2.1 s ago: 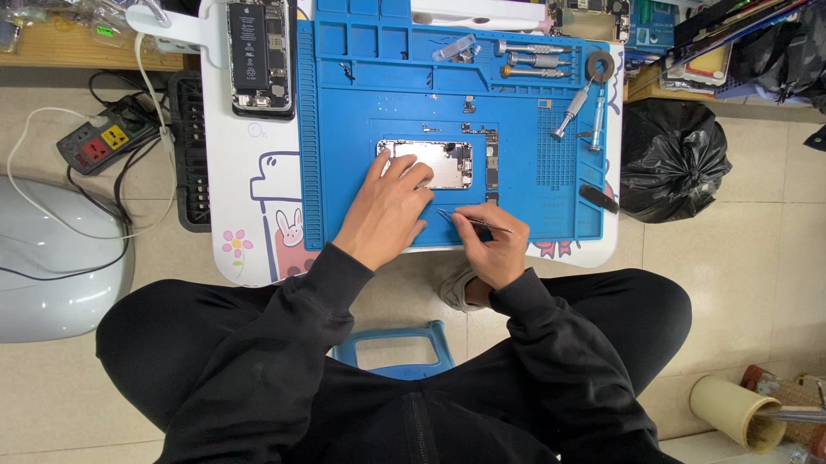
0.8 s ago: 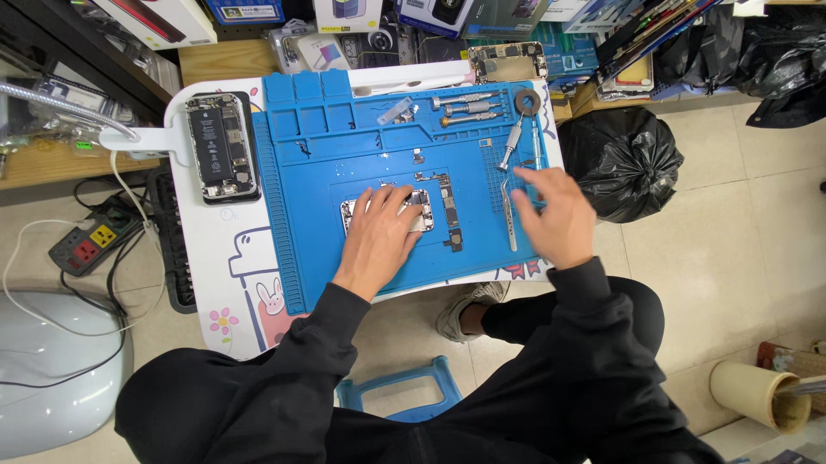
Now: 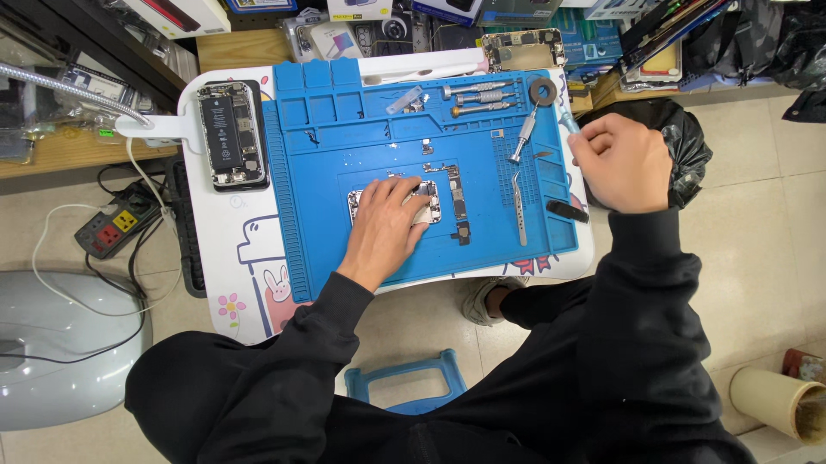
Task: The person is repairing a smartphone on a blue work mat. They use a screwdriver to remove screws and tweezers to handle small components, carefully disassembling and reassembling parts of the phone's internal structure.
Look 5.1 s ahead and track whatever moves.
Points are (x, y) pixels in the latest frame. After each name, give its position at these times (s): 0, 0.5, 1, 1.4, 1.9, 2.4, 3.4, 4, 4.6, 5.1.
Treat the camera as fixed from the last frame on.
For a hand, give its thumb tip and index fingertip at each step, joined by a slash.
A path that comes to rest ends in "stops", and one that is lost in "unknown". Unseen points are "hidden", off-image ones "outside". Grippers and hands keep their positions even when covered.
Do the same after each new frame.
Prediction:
blue-handled precision screwdriver: (572, 126) (477, 169) (456, 183) (460, 182) (455, 183) (454, 181) (438, 185) stops
right hand: (579, 144)/(583, 142) (466, 167)/(466, 170) (443, 179)/(451, 181) (447, 182)/(453, 183) (444, 180)/(449, 182) (441, 180)/(447, 182) (435, 183)/(436, 182) stops

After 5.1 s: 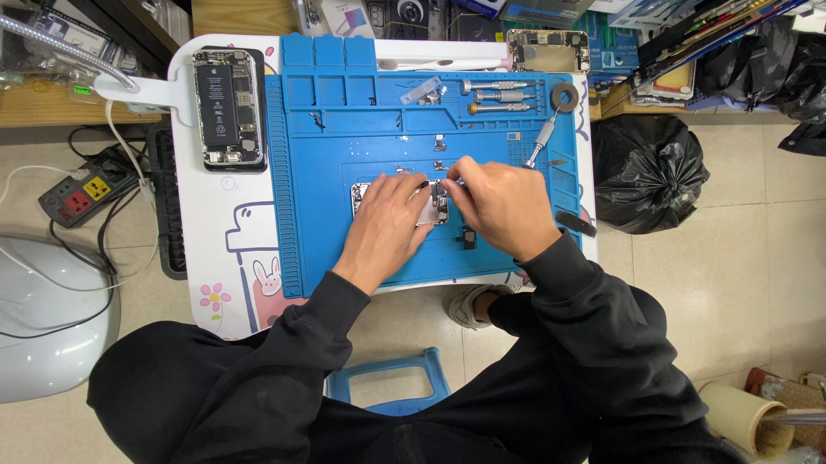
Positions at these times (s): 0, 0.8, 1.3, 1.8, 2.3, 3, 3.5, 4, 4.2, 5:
right hand: (450, 180)/(453, 179) (451, 183)/(455, 181) (448, 190)/(444, 185) (452, 186)/(445, 176) (449, 186)/(451, 177) (453, 196)/(451, 180) stops

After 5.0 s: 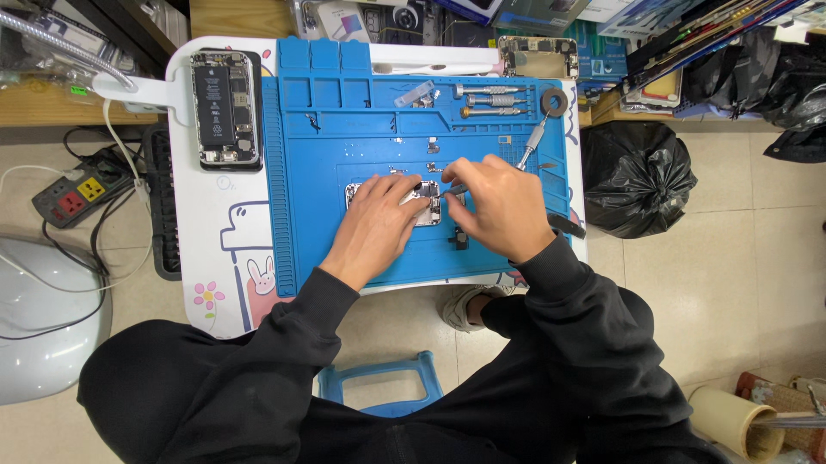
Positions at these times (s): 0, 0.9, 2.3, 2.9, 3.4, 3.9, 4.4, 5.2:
metal tweezers: hidden (520, 208) (523, 208) (546, 207) (534, 204) (483, 237) (480, 238) (494, 230)
blue-handled precision screwdriver: (456, 189) (466, 235) (444, 244) (423, 259) (425, 271) (427, 274) (423, 277) (420, 275)
left hand: (411, 219)/(425, 206) (442, 226)/(441, 201) (434, 218)/(437, 201) (416, 227)/(422, 213) (428, 240)/(436, 227) (431, 244)/(441, 230) (430, 247)/(442, 235) (426, 240)/(437, 230)
right hand: (446, 193)/(448, 180) (456, 232)/(461, 222) (524, 229)/(535, 227) (543, 212)/(545, 203) (515, 201)/(502, 198) (463, 238)/(456, 231) (460, 240)/(453, 233) (468, 232)/(461, 227)

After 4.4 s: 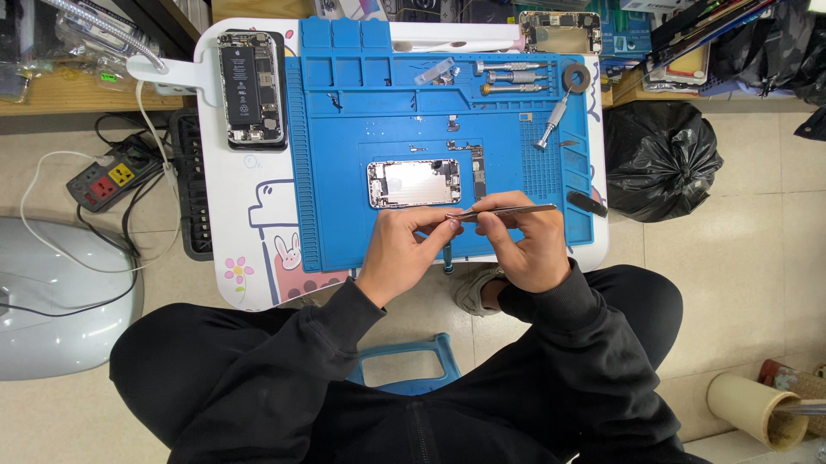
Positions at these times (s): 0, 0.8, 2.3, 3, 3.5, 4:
metal tweezers: (503, 211) (521, 203) (463, 236) (505, 221) (525, 194) (549, 161)
blue-handled precision screwdriver: (447, 251) (443, 249) (416, 204) (416, 204) (428, 198) (450, 187)
left hand: (453, 222)/(466, 209) (450, 215)/(460, 205) (411, 160)/(418, 153) (413, 161)/(419, 152) (414, 152)/(402, 149) (421, 153)/(416, 156)
right hand: (484, 214)/(477, 207) (492, 205)/(485, 200) (458, 229)/(451, 221) (492, 209)/(488, 199) (531, 183)/(531, 161) (528, 186)/(527, 160)

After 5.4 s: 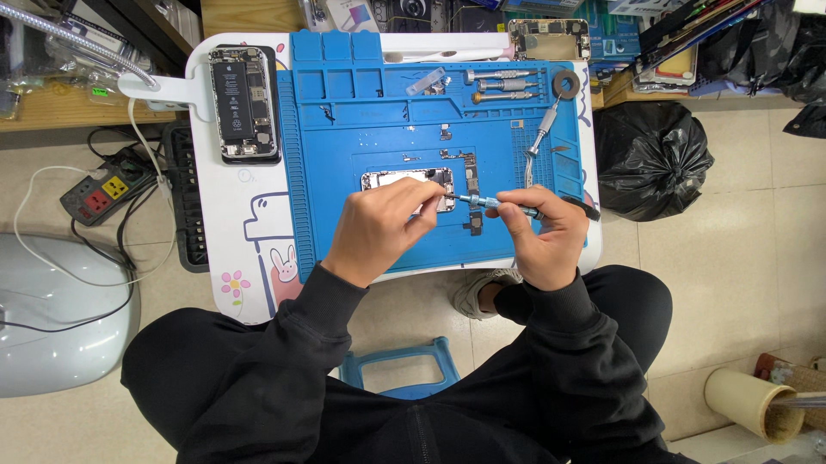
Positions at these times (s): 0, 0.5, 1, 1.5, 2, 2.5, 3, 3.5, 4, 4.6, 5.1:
blue-handled precision screwdriver: (492, 204) (504, 171) (481, 173) (477, 179) (465, 175) (460, 177) (458, 177) (459, 182) (460, 187) stops
left hand: (437, 194)/(445, 192) (427, 193)/(431, 193) (437, 202)/(440, 195) (424, 206)/(441, 196) stops
right hand: (498, 202)/(499, 199) (495, 165)/(499, 164) (469, 175)/(471, 174) (465, 179)/(466, 177) (461, 174)/(462, 173) (462, 180)/(457, 169) (462, 180)/(454, 171) (454, 184)/(456, 174) (466, 194)/(458, 178) (464, 196)/(455, 180) (463, 190)/(460, 176)

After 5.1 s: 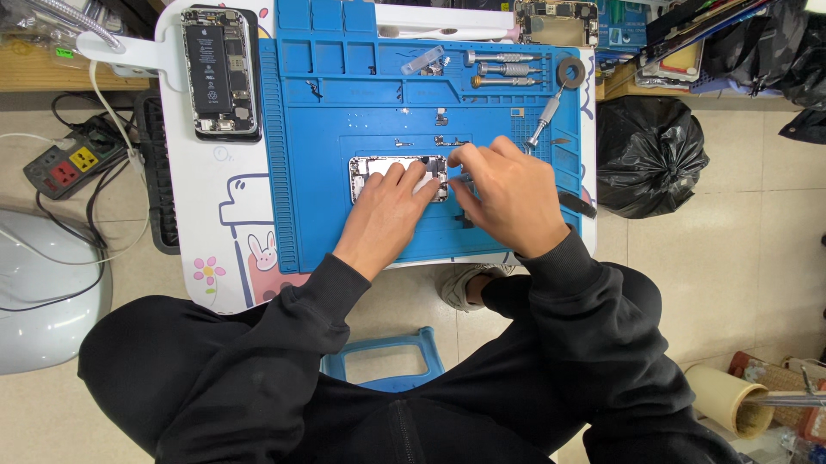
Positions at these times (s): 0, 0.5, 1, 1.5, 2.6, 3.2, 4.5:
metal tweezers: hidden hidden hidden (526, 176) (526, 178) (571, 176) (515, 204)
blue-handled precision screwdriver: (462, 177) (461, 177) (497, 165) (464, 198) (441, 218) (435, 222) (434, 252)
left hand: (415, 194)/(433, 187) (412, 195)/(434, 186) (415, 197)/(431, 182) (450, 189)/(456, 159) (434, 181)/(445, 166) (434, 182)/(443, 167) (449, 214)/(462, 203)
right hand: (457, 181)/(456, 166) (458, 183)/(452, 167) (483, 158)/(491, 157) (471, 197)/(470, 199) (522, 193)/(536, 195) (552, 170)/(553, 169) (491, 201)/(483, 203)

